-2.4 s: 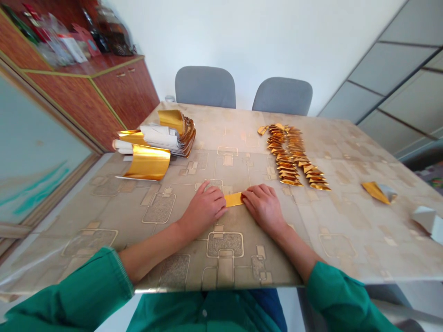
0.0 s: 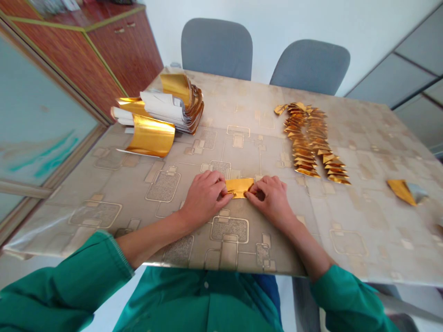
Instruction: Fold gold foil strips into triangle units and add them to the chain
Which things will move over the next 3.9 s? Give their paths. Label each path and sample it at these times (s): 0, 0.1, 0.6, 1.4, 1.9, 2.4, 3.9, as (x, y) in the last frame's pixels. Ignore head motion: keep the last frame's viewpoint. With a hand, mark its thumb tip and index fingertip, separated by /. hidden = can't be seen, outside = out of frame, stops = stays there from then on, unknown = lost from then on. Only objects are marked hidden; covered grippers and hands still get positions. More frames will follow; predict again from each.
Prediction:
left hand: (229, 194)/(222, 196) (229, 194)/(223, 196) (237, 200)/(239, 197) (240, 217)/(243, 200) (227, 213)/(230, 201) (227, 211)/(229, 201) (224, 195)/(220, 176)
right hand: (248, 192)/(252, 196) (248, 192)/(253, 196) (248, 190)/(254, 196) (249, 191)/(252, 193) (254, 190)/(255, 193) (257, 186)/(255, 186) (244, 180)/(245, 186)

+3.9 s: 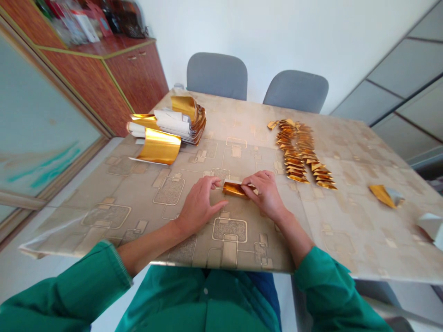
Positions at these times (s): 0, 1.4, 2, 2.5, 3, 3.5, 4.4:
small gold foil sheet with white back: (235, 189) (233, 202) (235, 208) (236, 209) (237, 209) (236, 211) (240, 209)
left hand: (224, 198)/(221, 180) (222, 208)/(230, 207) (223, 210)/(231, 210) (221, 213)/(231, 212) (231, 213)/(224, 213) (230, 207)/(238, 185) (231, 221)/(238, 211)
right hand: (242, 185)/(243, 190) (241, 209)/(234, 206) (248, 222)/(236, 210) (261, 220)/(246, 210) (244, 200)/(240, 191) (242, 198)/(241, 199) (247, 210)/(241, 198)

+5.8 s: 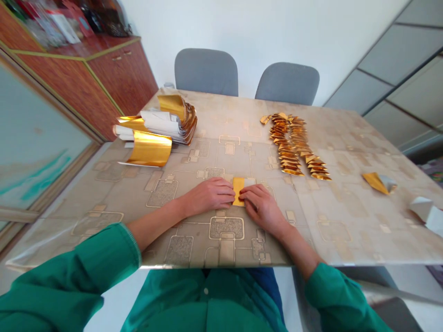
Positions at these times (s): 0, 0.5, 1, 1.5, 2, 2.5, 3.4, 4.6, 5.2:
left hand: (232, 204)/(234, 202) (233, 199)/(234, 202) (238, 198)/(237, 202) (242, 194)/(236, 195) (243, 193)/(235, 193) (241, 192)/(234, 191) (232, 198)/(238, 196) (237, 206)/(243, 202) (239, 205)/(242, 202)
right hand: (247, 199)/(239, 201) (241, 205)/(239, 202) (241, 205)/(241, 203) (244, 201)/(248, 205) stops

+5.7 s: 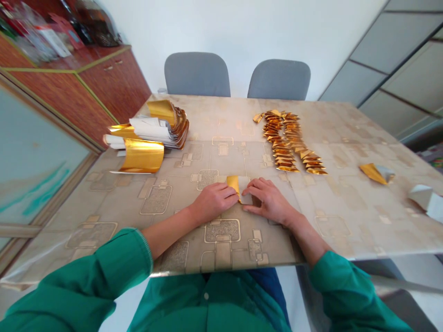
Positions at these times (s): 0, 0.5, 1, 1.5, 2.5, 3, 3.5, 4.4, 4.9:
left hand: (236, 199)/(235, 199) (231, 207)/(235, 202) (231, 213)/(238, 204) (236, 220)/(241, 202) (235, 218)/(240, 204) (230, 209)/(232, 206) (229, 201)/(228, 200) (231, 204)/(229, 198) (234, 203)/(234, 199)
right hand: (243, 208)/(243, 197) (246, 199)/(243, 200) (244, 195)/(246, 197) (244, 194)/(246, 196) (242, 192)/(248, 190) (249, 188)/(244, 187) (240, 198)/(237, 194) (236, 197)/(232, 188) (240, 195)/(233, 189)

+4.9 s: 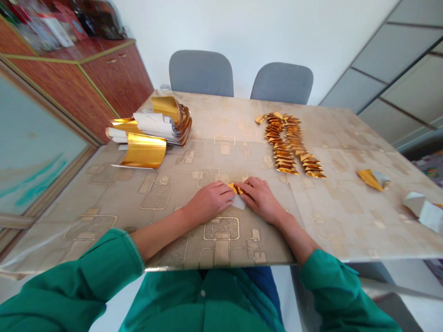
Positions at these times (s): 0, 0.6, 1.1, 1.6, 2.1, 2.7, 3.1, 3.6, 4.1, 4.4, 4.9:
left hand: (234, 202)/(234, 198) (231, 203)/(232, 202) (226, 203)/(232, 191) (226, 202)/(228, 191) (228, 200)/(231, 191) (233, 207)/(232, 198) (233, 201)/(232, 200) (233, 200)/(230, 200) (233, 199)/(229, 196) (233, 200)/(233, 199) (232, 199)/(234, 199)
right hand: (240, 195)/(233, 188) (237, 196)/(232, 185) (235, 197)/(231, 187) (240, 196)/(235, 187) (236, 208)/(235, 199) (235, 205)/(239, 206) (239, 202)/(240, 200) (238, 199)/(241, 201) stops

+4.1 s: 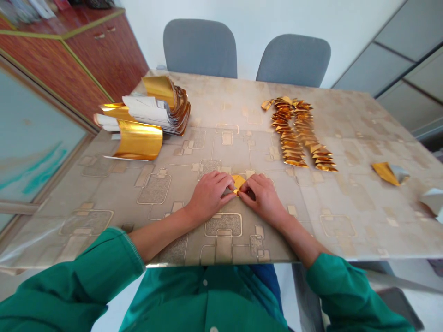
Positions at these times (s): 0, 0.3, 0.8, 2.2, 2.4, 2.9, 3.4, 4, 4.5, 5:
small gold foil sheet with white back: (237, 184) (238, 184) (237, 183) (234, 184) (231, 184) (230, 184) (226, 185) stops
left hand: (236, 193)/(232, 190) (236, 194)/(236, 193) (234, 194)/(236, 193) (225, 188)/(225, 191) (223, 190)/(223, 192) (226, 195)/(227, 193) (221, 194)/(224, 194) (221, 218)/(227, 202) (221, 220)/(229, 199) (221, 221)/(228, 202)
right hand: (240, 191)/(244, 194) (241, 191)/(244, 192) (238, 192)/(242, 193) (245, 196)/(235, 194) (240, 195)/(234, 196) (236, 201)/(232, 195) (237, 200)/(230, 194) (230, 196)/(232, 197) (228, 192)/(231, 194) (224, 192)/(233, 194)

